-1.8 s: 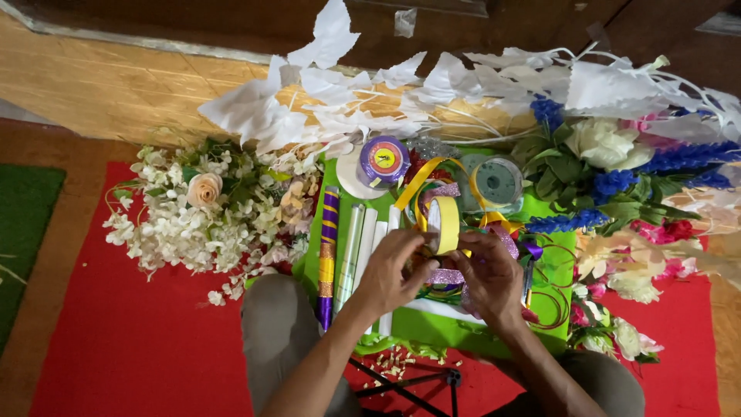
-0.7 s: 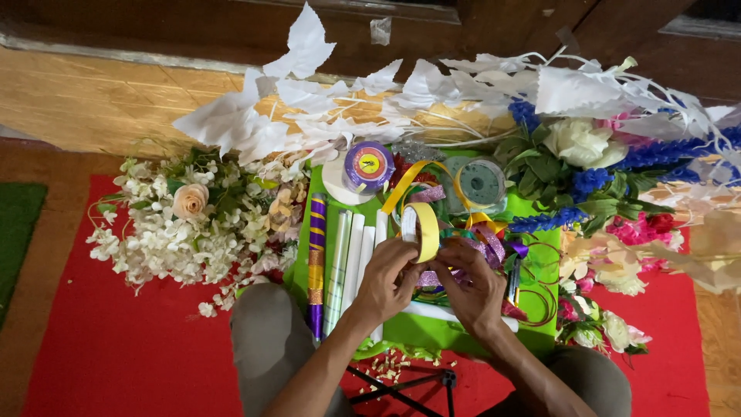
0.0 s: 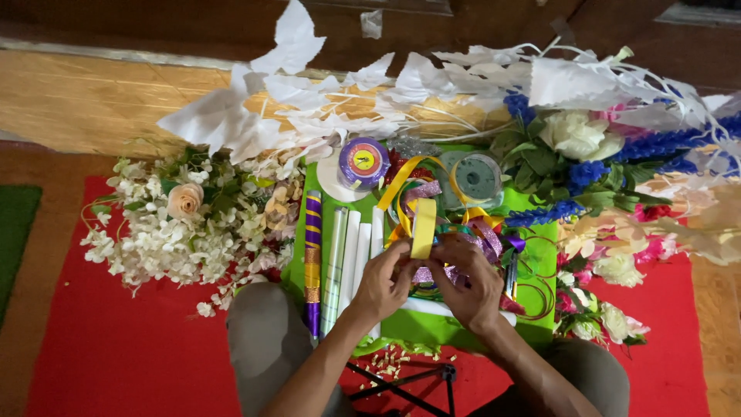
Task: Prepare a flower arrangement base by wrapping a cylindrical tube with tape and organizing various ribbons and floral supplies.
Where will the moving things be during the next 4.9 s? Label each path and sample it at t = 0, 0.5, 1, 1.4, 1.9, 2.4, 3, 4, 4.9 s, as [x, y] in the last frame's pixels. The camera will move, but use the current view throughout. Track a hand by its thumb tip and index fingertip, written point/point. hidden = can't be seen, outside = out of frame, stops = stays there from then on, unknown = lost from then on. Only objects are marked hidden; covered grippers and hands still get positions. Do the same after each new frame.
yellow tape roll: [423, 228] [413, 225] [426, 230] [439, 230] [446, 240] [441, 235] [441, 232] [437, 230] [428, 242]
left hand: [424, 261]/[424, 250] [412, 255]/[414, 248] [427, 258]/[428, 253] [366, 263]/[364, 265] [374, 253]/[376, 248] [400, 260]/[375, 248] [389, 246]/[378, 234] [395, 254]/[379, 253] [434, 275]/[424, 270]
right hand: [423, 257]/[433, 250] [451, 246]/[446, 243] [447, 256]/[453, 233] [457, 244]/[465, 223] [464, 243]/[466, 220] [464, 245]/[467, 218] [463, 244]/[467, 218] [458, 244]/[462, 218] [443, 271]/[446, 250]

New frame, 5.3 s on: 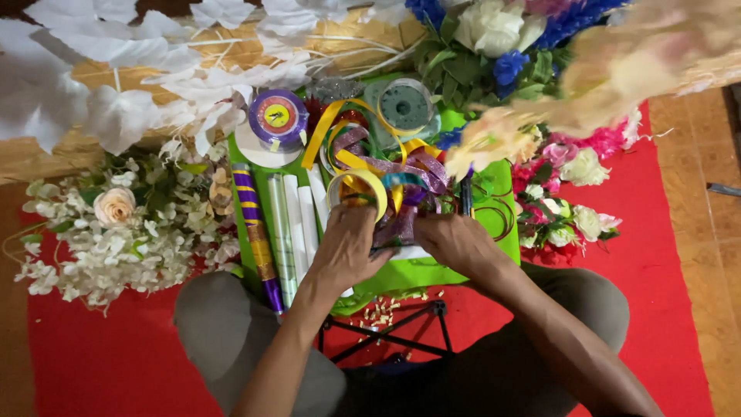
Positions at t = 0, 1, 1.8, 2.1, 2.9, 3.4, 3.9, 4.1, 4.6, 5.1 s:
yellow tape roll: [357, 197] [350, 185] [338, 197] [355, 208] [352, 207] [355, 207] [362, 205] [360, 206] stops
white tube: [411, 251] [411, 266] [392, 267] stops
left hand: [392, 249]/[379, 218] [383, 229]/[371, 197] [351, 230]/[359, 222] [374, 236]/[376, 236] [377, 234]/[373, 238] [380, 235]/[378, 238] stops
right hand: [418, 237]/[423, 236] [393, 277]/[399, 269] [388, 236]/[380, 230] [378, 230]/[373, 222] [377, 231]/[374, 232] [380, 227]/[380, 225] [389, 227]/[390, 224] [384, 226]/[386, 218] [392, 225]/[391, 222] [390, 221]/[389, 218]

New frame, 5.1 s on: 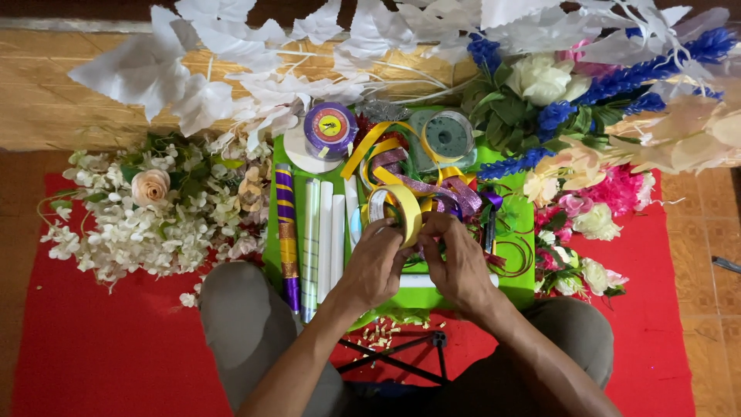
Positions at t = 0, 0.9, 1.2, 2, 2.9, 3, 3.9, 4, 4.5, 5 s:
left hand: [414, 248]/[409, 248] [408, 249]/[405, 244] [410, 248]/[407, 247] [410, 242]/[415, 231] [410, 241]/[413, 231] [410, 242]/[413, 231] [406, 243]/[413, 245] [410, 240]/[415, 243] [409, 248]/[409, 253] [411, 246]/[408, 248]
right hand: [426, 237]/[426, 233] [410, 239]/[414, 234] [411, 243]/[410, 243] [425, 227]/[418, 230] [423, 230]/[419, 227] [425, 229]/[421, 227] [410, 234]/[414, 226] [410, 237]/[413, 232] [418, 246]/[410, 243] [412, 240]/[414, 237]

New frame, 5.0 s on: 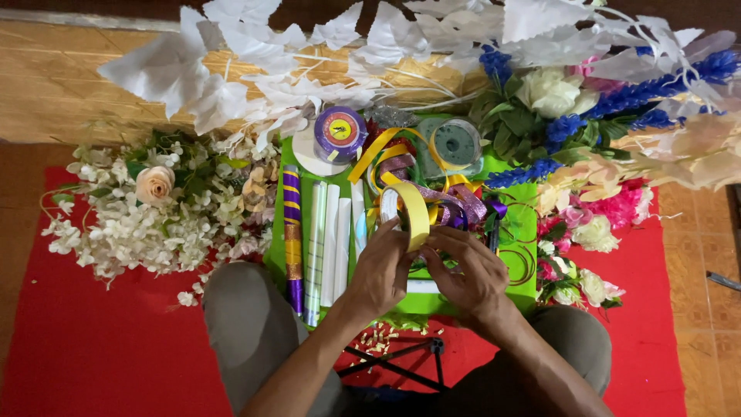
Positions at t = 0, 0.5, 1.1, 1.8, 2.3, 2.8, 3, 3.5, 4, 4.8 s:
left hand: [420, 251]/[416, 253] [421, 256]/[418, 253] [421, 254]/[417, 256] [433, 261]/[428, 247] [426, 259]/[423, 253] [431, 251]/[429, 255] [427, 253]/[432, 244] [422, 254]/[431, 226] [420, 253]/[428, 219] [392, 245]/[415, 240]
right hand: [423, 245]/[426, 243] [437, 241]/[438, 242] [430, 240]/[435, 235] [427, 250]/[434, 246] [424, 241]/[424, 236] [430, 239]/[430, 238] [424, 241]/[429, 236] [430, 257]/[425, 241] [422, 257]/[419, 248] [482, 246]/[500, 246]

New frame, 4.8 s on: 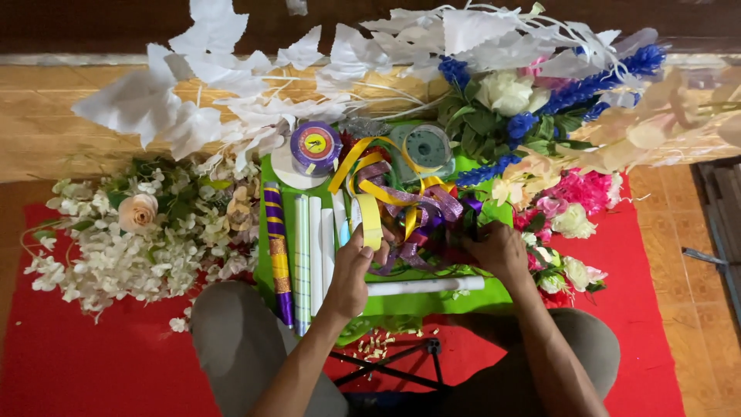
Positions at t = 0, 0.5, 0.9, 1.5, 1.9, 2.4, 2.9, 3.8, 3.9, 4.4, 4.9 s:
black-handled scissors: [475, 232] [512, 226] [521, 222] [440, 252] [432, 243] [444, 236] [442, 227] [409, 245] [408, 246] [403, 247] [401, 245]
left hand: [369, 249]/[391, 242] [369, 247]/[390, 242] [357, 244]/[382, 240] [342, 243]/[382, 247] [350, 249]/[391, 249] [333, 247]/[385, 246] [349, 251]/[393, 253] [372, 249]/[390, 252] [375, 246]/[385, 231] [375, 247]/[392, 269] [379, 245]/[395, 259]
right hand: [461, 242]/[478, 240] [508, 234]/[502, 219] [531, 234]/[525, 228] [461, 270]/[440, 259] [452, 254]/[461, 276] [457, 253]/[452, 237] [453, 238]/[461, 271] [435, 255]/[421, 239] [435, 255]/[420, 239] [425, 256]/[414, 237] [433, 254]/[416, 235]

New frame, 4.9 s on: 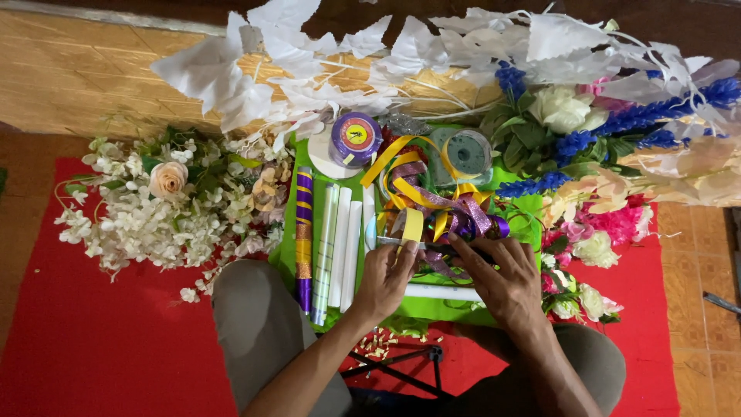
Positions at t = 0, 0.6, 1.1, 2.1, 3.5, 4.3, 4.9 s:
yellow tape roll: [409, 232] [408, 232] [408, 234] [377, 223] [278, 196] [341, 204] [401, 218]
black-handled scissors: [438, 248] [439, 246] [501, 241] [461, 276] [390, 254] [453, 254] [425, 268]
left hand: [413, 245]/[426, 261] [414, 246]/[425, 262] [406, 243]/[421, 234] [388, 226]/[394, 238] [285, 203]/[304, 202] [353, 225]/[356, 216] [417, 246]/[414, 237]
right hand: [468, 262]/[454, 240] [474, 258]/[457, 240] [489, 252]/[491, 231] [435, 278]/[432, 271] [390, 289]/[397, 282] [433, 256]/[435, 258] [422, 241]/[422, 236]

